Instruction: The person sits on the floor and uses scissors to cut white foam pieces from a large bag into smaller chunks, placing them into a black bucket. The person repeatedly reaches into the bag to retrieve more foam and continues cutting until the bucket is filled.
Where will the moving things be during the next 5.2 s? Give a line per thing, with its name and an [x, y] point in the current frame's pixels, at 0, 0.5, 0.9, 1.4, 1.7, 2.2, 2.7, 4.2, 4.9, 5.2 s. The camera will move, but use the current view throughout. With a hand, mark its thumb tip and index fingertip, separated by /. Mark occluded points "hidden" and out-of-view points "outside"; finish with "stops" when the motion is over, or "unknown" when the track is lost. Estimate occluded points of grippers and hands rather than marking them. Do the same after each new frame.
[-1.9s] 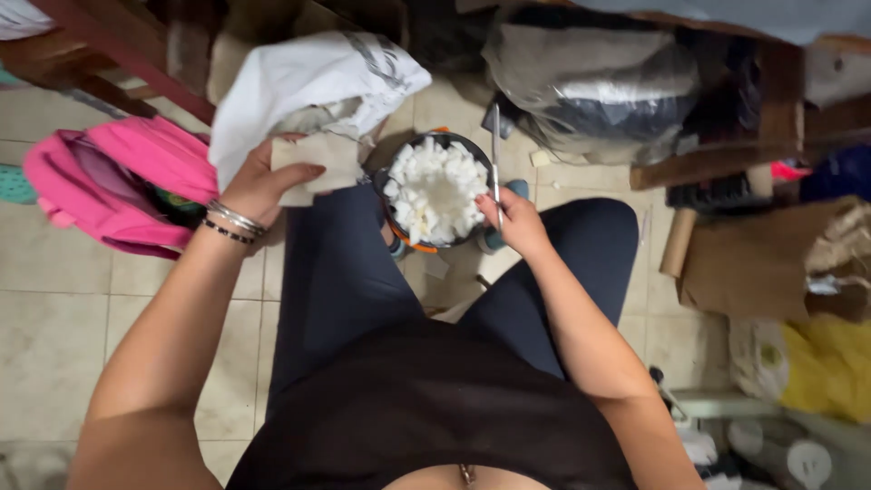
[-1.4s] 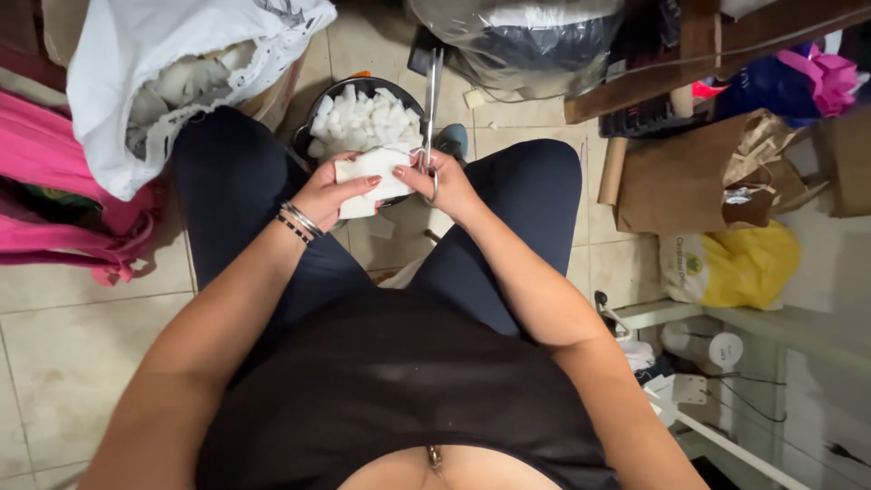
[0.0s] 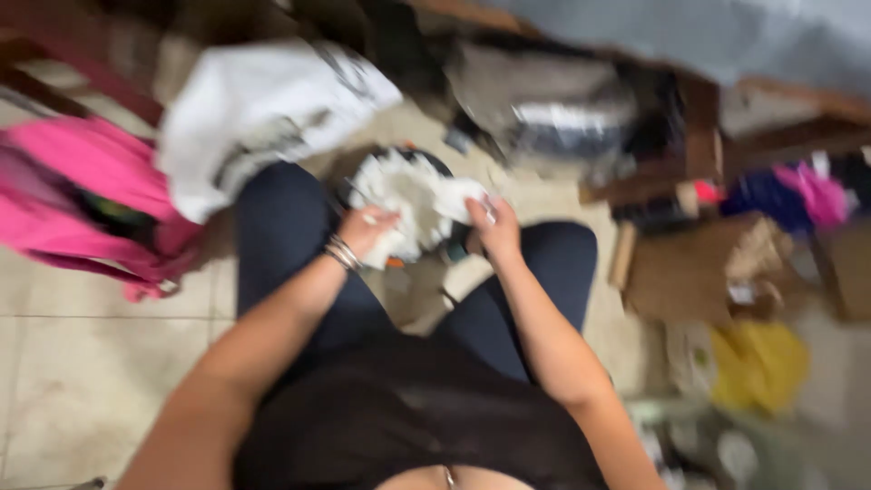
metal scissors: [487, 201] [465, 174] [444, 181] [436, 183] [443, 177] [447, 203] [424, 213] [424, 230] [410, 219] [409, 216]
white foam piece: [460, 197] [430, 208] [418, 213] [417, 221] [418, 217] [399, 180] [390, 179] [381, 190] [383, 201] [382, 201]
left hand: [402, 213]/[394, 214] [412, 212]/[401, 196] [420, 233]/[408, 219] [417, 232]/[406, 223] [417, 224]/[401, 223] [394, 187]/[389, 191] [385, 182]/[382, 188] [389, 201]/[387, 205] [390, 215]/[384, 217] [388, 210]/[377, 219]
right hand: [467, 198]/[477, 196] [439, 207]/[447, 207] [429, 220]/[433, 213] [425, 224]/[426, 222] [432, 214]/[432, 206] [439, 213]/[442, 236] [419, 240]/[422, 241] [413, 250]/[425, 247] [403, 237]/[421, 254] [397, 231]/[410, 253]

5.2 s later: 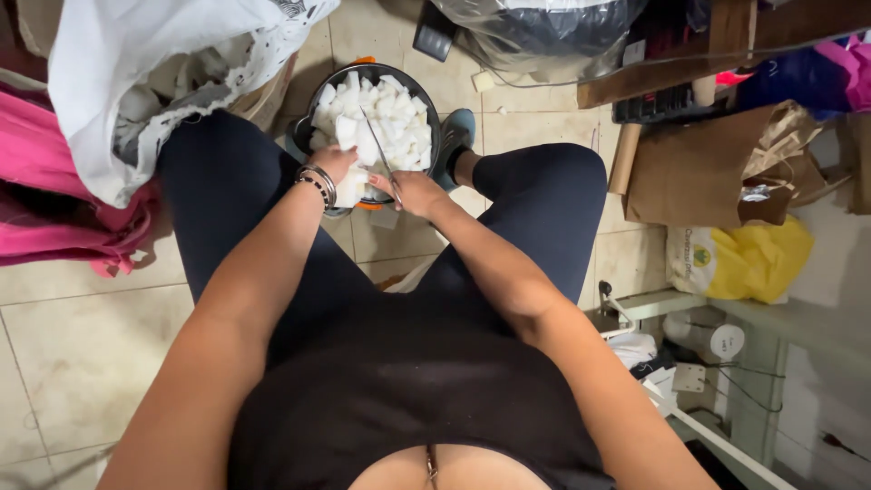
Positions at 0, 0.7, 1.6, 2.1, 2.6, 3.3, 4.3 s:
white foam piece: [352, 136] [342, 134] [348, 139] [344, 140] [355, 153] stops
left hand: [361, 146]/[350, 157] [347, 144]/[338, 151] [353, 149]/[344, 162] [343, 153]/[336, 148] [356, 160]/[346, 153] [354, 161]/[346, 161] [349, 156]/[344, 152]
right hand: [371, 178]/[390, 199] [372, 171]/[399, 201] [365, 177]/[388, 202] [372, 178]/[397, 197] [389, 186]/[401, 188] [371, 171]/[395, 193] [376, 188]/[402, 194]

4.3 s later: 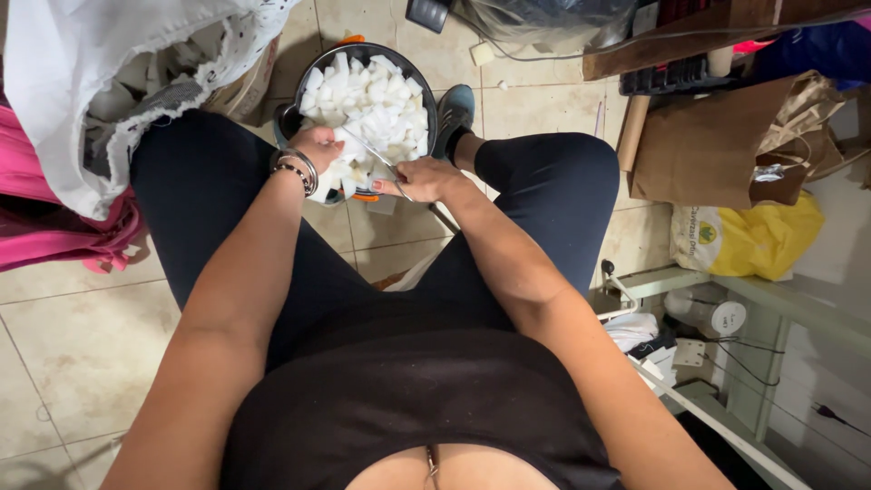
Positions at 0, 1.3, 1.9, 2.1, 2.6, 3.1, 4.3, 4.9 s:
white foam piece: [328, 181] [329, 180] [337, 177] [339, 176] [335, 180] [329, 181] [323, 183] [327, 159]
left hand: [342, 142]/[337, 138] [337, 142]/[330, 139] [353, 138]/[344, 135] [353, 134]/[342, 136] [350, 145]/[340, 140] [351, 147]/[344, 142] [332, 146]/[329, 143] [324, 107]/[316, 103]
right hand: [372, 184]/[400, 186] [390, 179]/[403, 191] [365, 172]/[393, 188] [379, 176]/[392, 182] [369, 174]/[401, 193] [369, 189]/[403, 193] [392, 173]/[407, 184] [396, 172]/[400, 179]

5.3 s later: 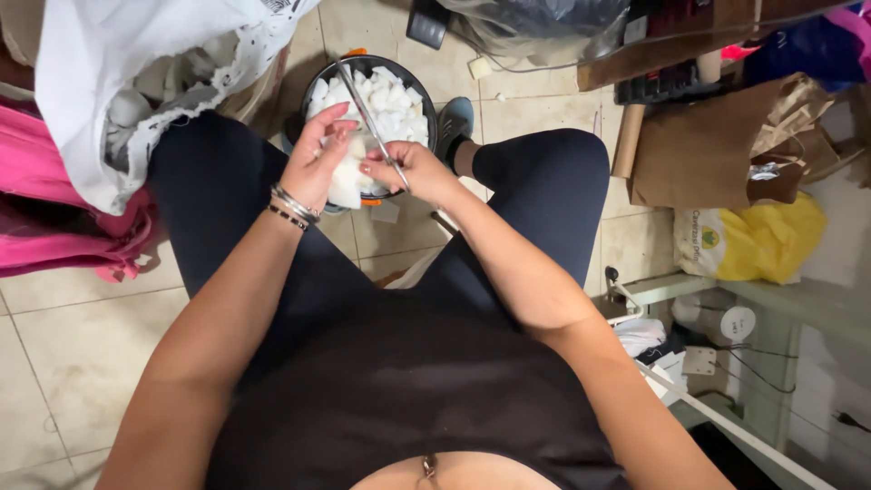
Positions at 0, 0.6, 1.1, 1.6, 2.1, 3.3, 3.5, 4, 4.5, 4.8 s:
metal scissors: [372, 125] [411, 123] [415, 119] [393, 189] [372, 160] [375, 158] [388, 152] [414, 131] [398, 179] [386, 178]
white foam piece: [347, 181] [368, 202] [350, 198] [340, 189] [346, 184] [328, 182] [333, 183] [352, 192] [334, 189] [336, 182]
cream foam piece: hidden [366, 162] [375, 156] [353, 150] [354, 156] [321, 141] [324, 141] [333, 140] [344, 140] [340, 134]
left hand: [342, 130]/[342, 106] [384, 166]/[377, 151] [373, 152]/[369, 146] [360, 144]/[358, 144] [354, 143]/[344, 144] [331, 141]/[316, 142] [341, 149]/[328, 147] [362, 176]/[355, 168] [338, 135]/[330, 135] [336, 128]/[330, 130]
right hand: [364, 169]/[366, 160] [384, 162]/[388, 154] [387, 148]/[391, 142] [379, 213]/[412, 204] [370, 184]/[398, 193] [369, 180]/[405, 203] [378, 169]/[411, 195] [393, 138]/[420, 158] [381, 199]/[395, 204] [371, 200]/[396, 209]

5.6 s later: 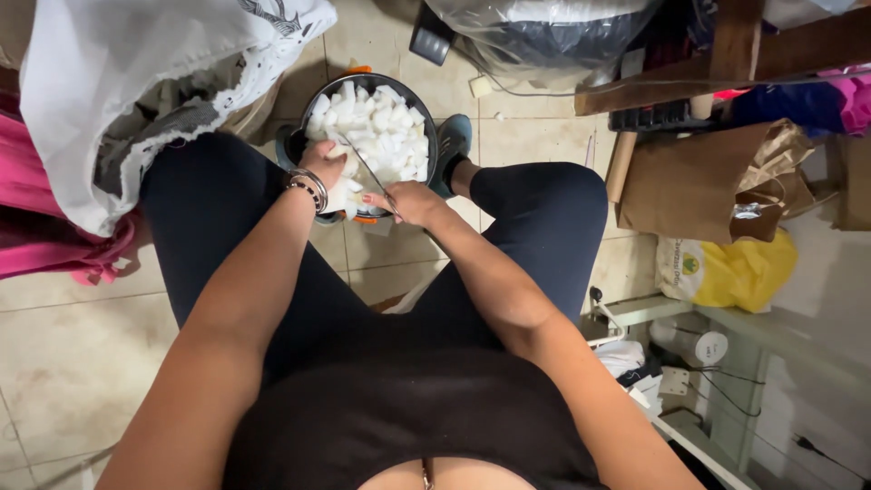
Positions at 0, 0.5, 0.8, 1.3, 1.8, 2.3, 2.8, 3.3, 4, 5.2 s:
metal scissors: [373, 177] [377, 171] [371, 175] [372, 171] [375, 178] [403, 180] [434, 126] [418, 110] [377, 111] [427, 109]
white foam piece: [343, 195] [335, 184] [339, 188] [340, 186] [341, 174] [356, 177] hidden hidden [327, 166] [338, 172]
cream foam piece: [343, 159] [341, 137] [339, 142] [356, 137] hidden hidden hidden hidden hidden hidden
left hand: [350, 153]/[337, 143] [342, 132]/[336, 129] [349, 144]/[345, 143] [341, 140]/[338, 137] [376, 122]/[354, 117] [382, 122]/[363, 120] [371, 110]/[353, 95] [327, 115]/[324, 107] [359, 120]/[348, 128] [344, 155]/[332, 129]
right hand: [359, 197]/[387, 218] [363, 190]/[384, 210] [358, 197]/[375, 212] [362, 192]/[388, 208] [363, 195]/[384, 209] [398, 204]/[429, 211] [430, 146]/[444, 157] [417, 129]/[430, 137] [366, 149]/[367, 130] [404, 116]/[409, 134]

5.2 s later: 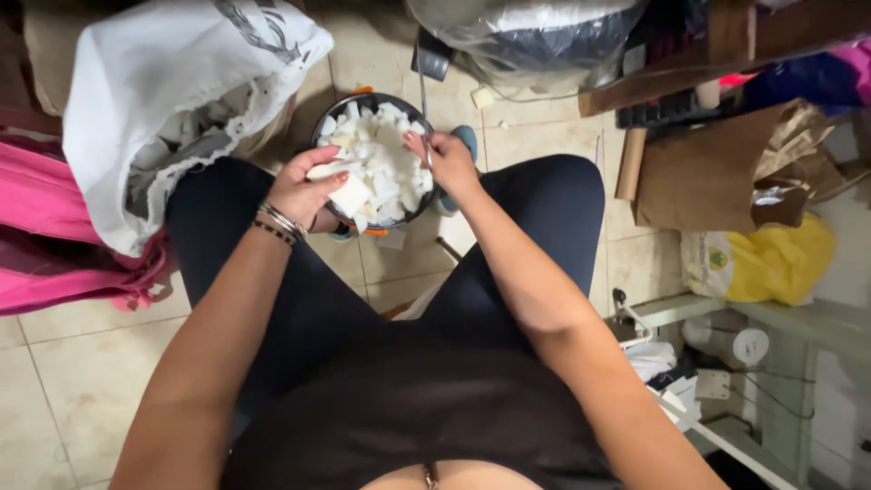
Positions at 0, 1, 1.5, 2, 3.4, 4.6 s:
metal scissors: [425, 122] [406, 173] [414, 166] [410, 246] [373, 199] [372, 200]
white foam piece: [344, 189] [385, 230] [378, 208] [326, 171] [353, 177] [352, 174]
left hand: [348, 172]/[337, 149] [392, 228]/[371, 202] [395, 217]/[392, 193] [333, 167]/[317, 153] [361, 177]/[340, 177] [346, 168]/[344, 165]
right hand: [402, 131]/[410, 148] [392, 220]/[398, 206] [401, 208]/[401, 201] [388, 251]/[394, 239] [361, 212]/[380, 243] [365, 222]/[391, 243]

